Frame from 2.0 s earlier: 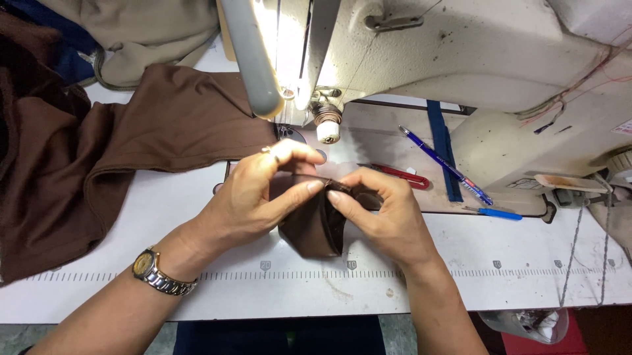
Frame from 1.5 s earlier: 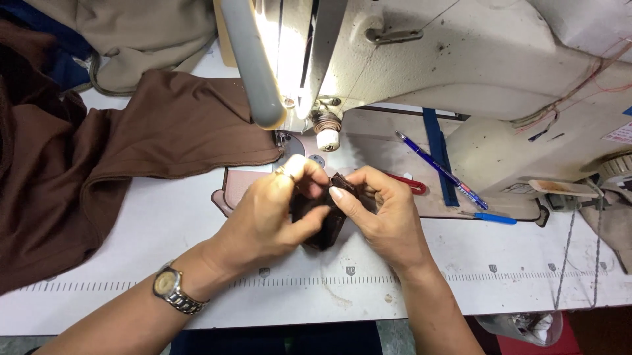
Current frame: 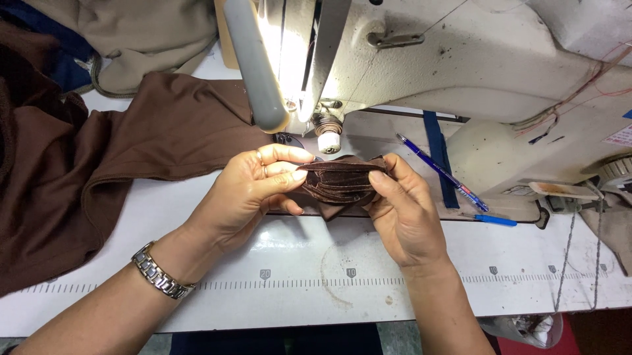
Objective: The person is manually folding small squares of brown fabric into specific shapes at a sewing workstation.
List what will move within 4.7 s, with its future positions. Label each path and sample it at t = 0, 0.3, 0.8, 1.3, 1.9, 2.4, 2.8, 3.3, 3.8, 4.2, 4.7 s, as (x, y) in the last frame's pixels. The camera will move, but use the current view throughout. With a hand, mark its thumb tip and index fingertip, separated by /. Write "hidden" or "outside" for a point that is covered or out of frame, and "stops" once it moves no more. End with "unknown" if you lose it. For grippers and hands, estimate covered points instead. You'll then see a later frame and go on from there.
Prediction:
small dark brown fabric piece: (341, 185) (343, 186) (311, 238) (341, 191) (341, 186) (348, 225) (352, 251) (343, 194) (335, 188) (334, 201) (330, 254)
left hand: (305, 175)/(311, 161) (311, 183)/(317, 168) (308, 183)/(313, 161) (335, 208)/(316, 179) (310, 169)/(316, 175) (325, 190)/(342, 197) (318, 170)/(315, 205) (302, 168)/(290, 200) (313, 180)/(324, 181) (317, 184)/(289, 214) (320, 238)/(335, 206)
right hand: (372, 173)/(367, 168) (380, 172)/(377, 168) (339, 231)/(343, 227) (366, 182)/(372, 194) (379, 179)/(377, 183) (395, 217)/(388, 206) (369, 219)/(366, 220) (378, 188)/(390, 195) (358, 201)/(365, 211) (357, 197)/(364, 204) (350, 244)/(357, 246)

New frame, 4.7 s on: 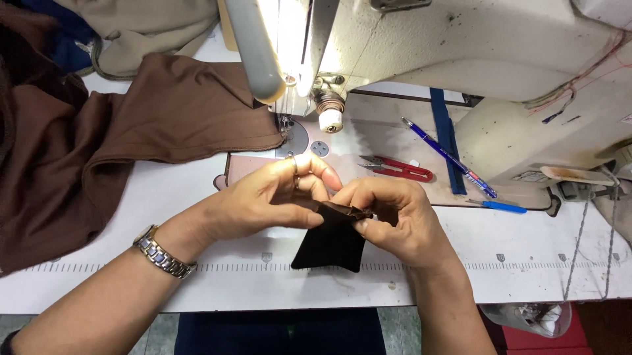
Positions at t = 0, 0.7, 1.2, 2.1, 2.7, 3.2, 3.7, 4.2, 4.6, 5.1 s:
small dark brown fabric piece: (331, 237) (315, 219) (314, 218) (315, 219) (313, 223) (312, 221) (314, 219) (316, 216) (310, 217) (306, 224)
left hand: (321, 220)/(336, 189) (328, 211)/(324, 196) (330, 217)/(320, 199) (331, 223)/(312, 213) (332, 207)/(331, 199) (331, 202)/(333, 197) (330, 200)/(328, 181) (327, 188)/(327, 189) (328, 184)/(324, 189) (331, 194)/(321, 195)
right hand: (351, 226)/(358, 228) (343, 210)/(346, 215) (341, 209)/(344, 213) (346, 211)/(342, 214) (336, 211)/(337, 213) (339, 203)/(332, 211) (338, 204)/(337, 209) (339, 200)/(338, 205) (337, 202)/(338, 205) (333, 215)/(328, 206)

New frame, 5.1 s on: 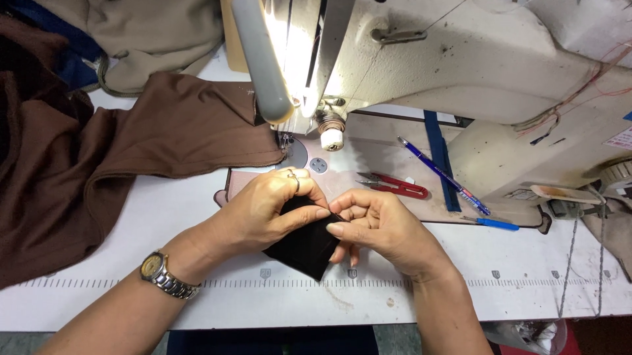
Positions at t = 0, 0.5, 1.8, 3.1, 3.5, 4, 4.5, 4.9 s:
small dark brown fabric piece: (304, 242) (313, 240) (311, 236) (297, 207) (295, 205) (295, 204) (294, 205) (294, 243)
left hand: (329, 212)/(319, 212) (305, 205)/(310, 213) (278, 263)/(298, 238) (291, 225)/(292, 225) (304, 248)/(297, 210) (306, 259)/(302, 209) (301, 248)/(292, 214) (301, 218)/(282, 232)
right hand: (331, 232)/(325, 224) (323, 220)/(331, 228) (323, 221)/(333, 235) (312, 226)/(314, 228) (311, 229)/(310, 227) (311, 230)/(310, 227) (311, 232)/(309, 228) (317, 241)/(318, 241)

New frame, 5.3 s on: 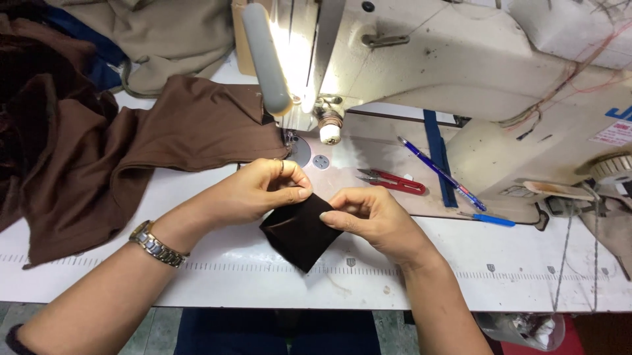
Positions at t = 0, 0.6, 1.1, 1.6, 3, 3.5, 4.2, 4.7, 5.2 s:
small dark brown fabric piece: (301, 231) (320, 212) (340, 194) (333, 199) (322, 165) (324, 164) (318, 192) (312, 188) (330, 193)
left hand: (307, 192)/(307, 197) (296, 190)/(297, 184) (323, 212)/(320, 167) (297, 172)/(297, 158) (327, 182)/(324, 164) (317, 175)/(321, 162) (324, 187)/(323, 188) (312, 176)/(309, 181) (321, 189)/(317, 190)
right hand: (322, 217)/(319, 219) (332, 190)/(331, 192) (361, 173)/(354, 180) (349, 185)/(348, 190) (377, 171)/(332, 173) (377, 175)/(325, 171) (334, 182)/(325, 190) (348, 182)/(348, 182) (350, 184)/(350, 174)

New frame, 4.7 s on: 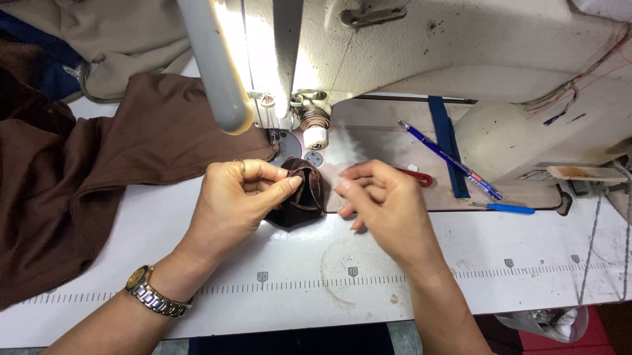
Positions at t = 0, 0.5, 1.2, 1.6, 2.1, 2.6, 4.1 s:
small dark brown fabric piece: (299, 194) (320, 200) (315, 200) (305, 194) (307, 189) (305, 189) (301, 190)
left hand: (298, 181)/(296, 186) (308, 197)/(304, 199) (307, 194)/(300, 196) (299, 187)/(298, 185) (293, 188)/(300, 168) (293, 186)/(296, 167) (298, 191)/(295, 195)
right hand: (340, 184)/(341, 183) (343, 187)/(342, 175) (341, 185)/(349, 182) (322, 204)/(306, 203) (317, 197)/(305, 194) (313, 199)/(305, 199) (315, 200)/(310, 222)

